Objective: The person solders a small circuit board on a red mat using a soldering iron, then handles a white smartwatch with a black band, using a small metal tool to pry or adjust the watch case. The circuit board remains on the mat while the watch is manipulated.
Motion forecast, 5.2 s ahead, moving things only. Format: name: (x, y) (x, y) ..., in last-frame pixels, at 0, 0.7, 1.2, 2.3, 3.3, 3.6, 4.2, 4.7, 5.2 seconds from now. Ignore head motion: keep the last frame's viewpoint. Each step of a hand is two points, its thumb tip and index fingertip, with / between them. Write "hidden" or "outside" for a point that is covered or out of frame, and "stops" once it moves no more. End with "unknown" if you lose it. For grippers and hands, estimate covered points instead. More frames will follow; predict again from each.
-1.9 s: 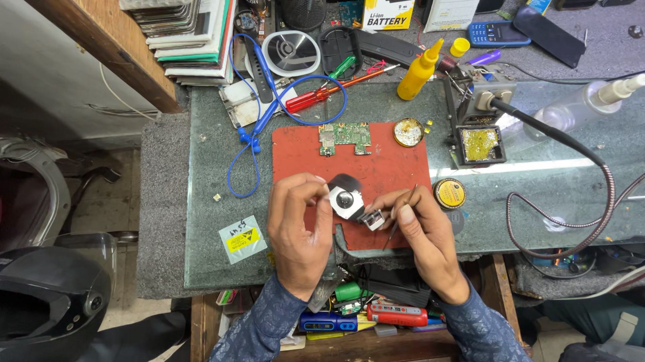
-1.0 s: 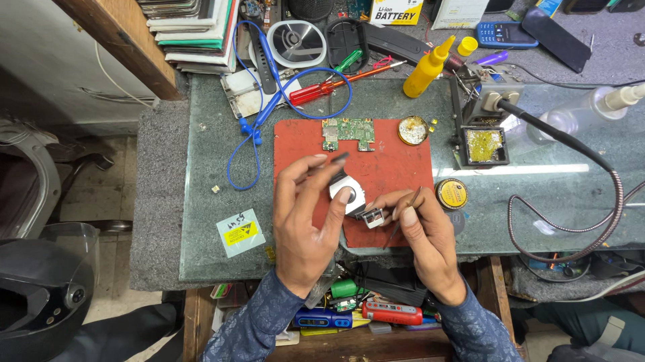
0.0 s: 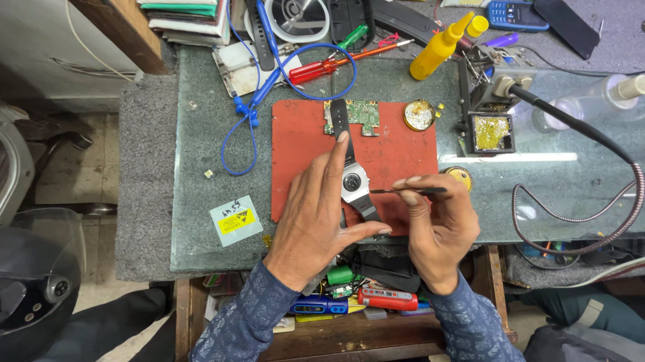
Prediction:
thin metal precision screwdriver: (408, 190) (401, 193) (399, 193) (393, 191) (394, 191) (391, 189) stops
right hand: (411, 189)/(417, 183) (401, 189)/(407, 188) (398, 191)/(406, 190) (390, 191)/(399, 175) (388, 190)/(395, 173) (391, 187)/(396, 167) (390, 186)/(392, 166) (388, 189)/(394, 172) (388, 189)/(397, 167)

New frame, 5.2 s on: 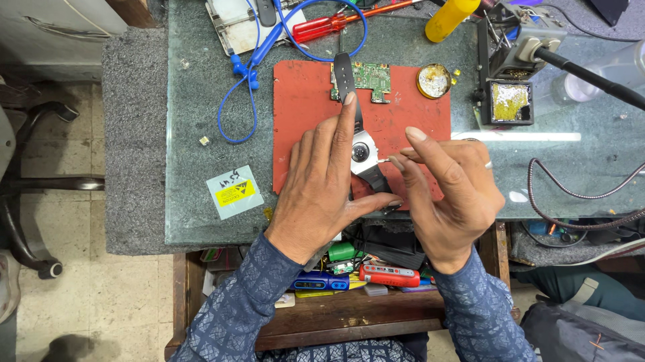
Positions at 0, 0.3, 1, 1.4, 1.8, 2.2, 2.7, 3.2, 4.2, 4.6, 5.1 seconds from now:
thin metal precision screwdriver: (405, 157) (405, 154) (408, 151) (408, 152) (406, 157) (405, 154) (404, 156) (405, 158) (425, 155) hidden hidden
right hand: (402, 156)/(416, 130) (405, 154)/(415, 132) (403, 153)/(432, 117) (403, 154)/(428, 120) (402, 157)/(424, 130) (400, 159)/(417, 131) (399, 160)/(415, 133) (405, 158)/(414, 133) (431, 146)/(448, 116) (398, 170)/(395, 133) (384, 171)/(373, 142)

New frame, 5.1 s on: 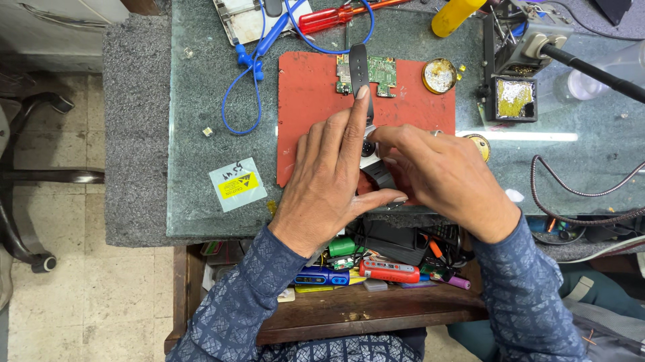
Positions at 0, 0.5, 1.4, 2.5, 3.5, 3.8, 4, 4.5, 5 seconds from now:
thin metal precision screwdriver: hidden hidden (446, 162) (392, 107) (381, 109) (389, 110) (392, 111) (391, 114) (379, 104)
left hand: (405, 203)/(361, 91) (406, 203)/(358, 89) (405, 201)/(352, 89) (404, 199)/(346, 88) stops
right hand: (390, 165)/(380, 136) (406, 152)/(401, 127) (472, 134)/(434, 132) (390, 104)/(412, 70) (372, 112)/(377, 81) (387, 108)/(405, 80) (394, 105)/(418, 79) (390, 109)/(410, 85) (365, 115)/(375, 66)

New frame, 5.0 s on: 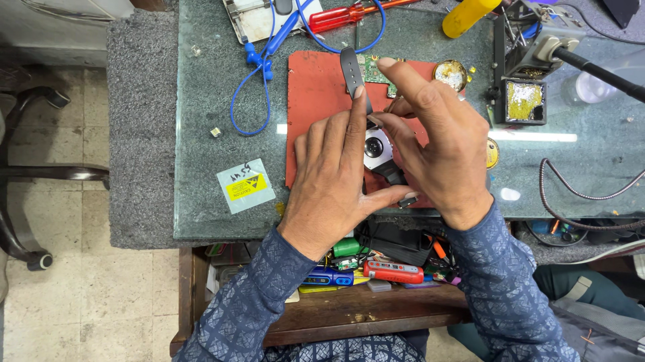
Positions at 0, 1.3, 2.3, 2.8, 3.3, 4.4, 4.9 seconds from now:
thin metal precision screwdriver: (395, 107) (388, 110) (390, 115) hidden hidden (414, 119) (400, 127)
left hand: (411, 199)/(357, 89) (412, 197)/(354, 89) (414, 195)/(356, 87) (396, 151)/(380, 100) (387, 122)/(387, 108) (389, 154)/(375, 112) (403, 190)/(378, 109)
right hand: (379, 117)/(393, 68) (386, 126)/(380, 80) (393, 117)/(393, 92) (391, 115)/(388, 91) (395, 111)/(389, 85) (427, 123)/(431, 110) (416, 135)/(408, 124)

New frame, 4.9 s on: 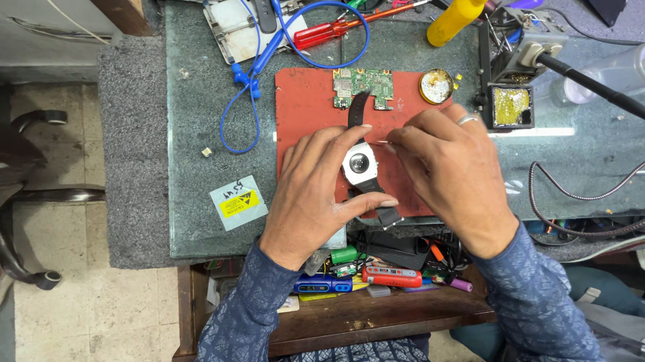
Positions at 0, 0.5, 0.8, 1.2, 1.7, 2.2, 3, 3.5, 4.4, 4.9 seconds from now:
thin metal precision screwdriver: (386, 143) (387, 145) (392, 153) (394, 151) (386, 148) hidden hidden (413, 189) (405, 193) (413, 172)
left hand: (391, 205)/(362, 127) (394, 208)/(362, 125) (393, 208)/(363, 125) (395, 207)/(363, 126) (394, 207)/(360, 125) (392, 205)/(360, 127) (395, 211)/(356, 127) (398, 216)/(357, 129) (398, 215)/(353, 132) (394, 210)/(351, 130)
right hand: (402, 150)/(393, 139) (404, 161)/(390, 143) (392, 161)/(386, 145) (388, 158)/(384, 145) (391, 154)/(384, 144) (399, 150)/(377, 136) (380, 156)/(384, 156) (374, 157)/(380, 163) (368, 155)/(374, 161) (377, 153)/(376, 146)

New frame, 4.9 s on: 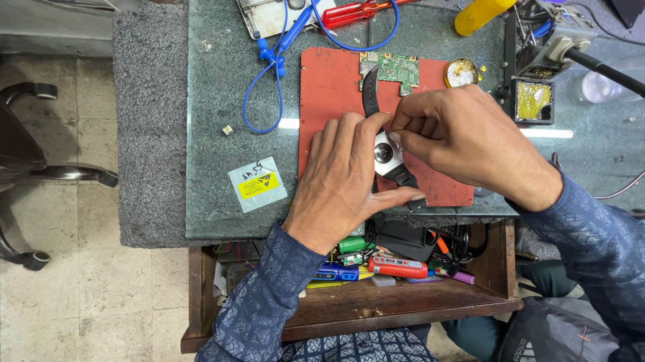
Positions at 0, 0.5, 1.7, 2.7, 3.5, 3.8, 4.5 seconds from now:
thin metal precision screwdriver: (441, 159) (453, 135) (431, 114) (430, 115) (431, 114) (423, 117) (411, 121)
right hand: (404, 139)/(402, 132) (424, 132)/(426, 122) (427, 118)/(460, 75) (424, 120)/(458, 77) (416, 122)/(451, 77) (410, 118)/(437, 80) (406, 123)/(413, 84)

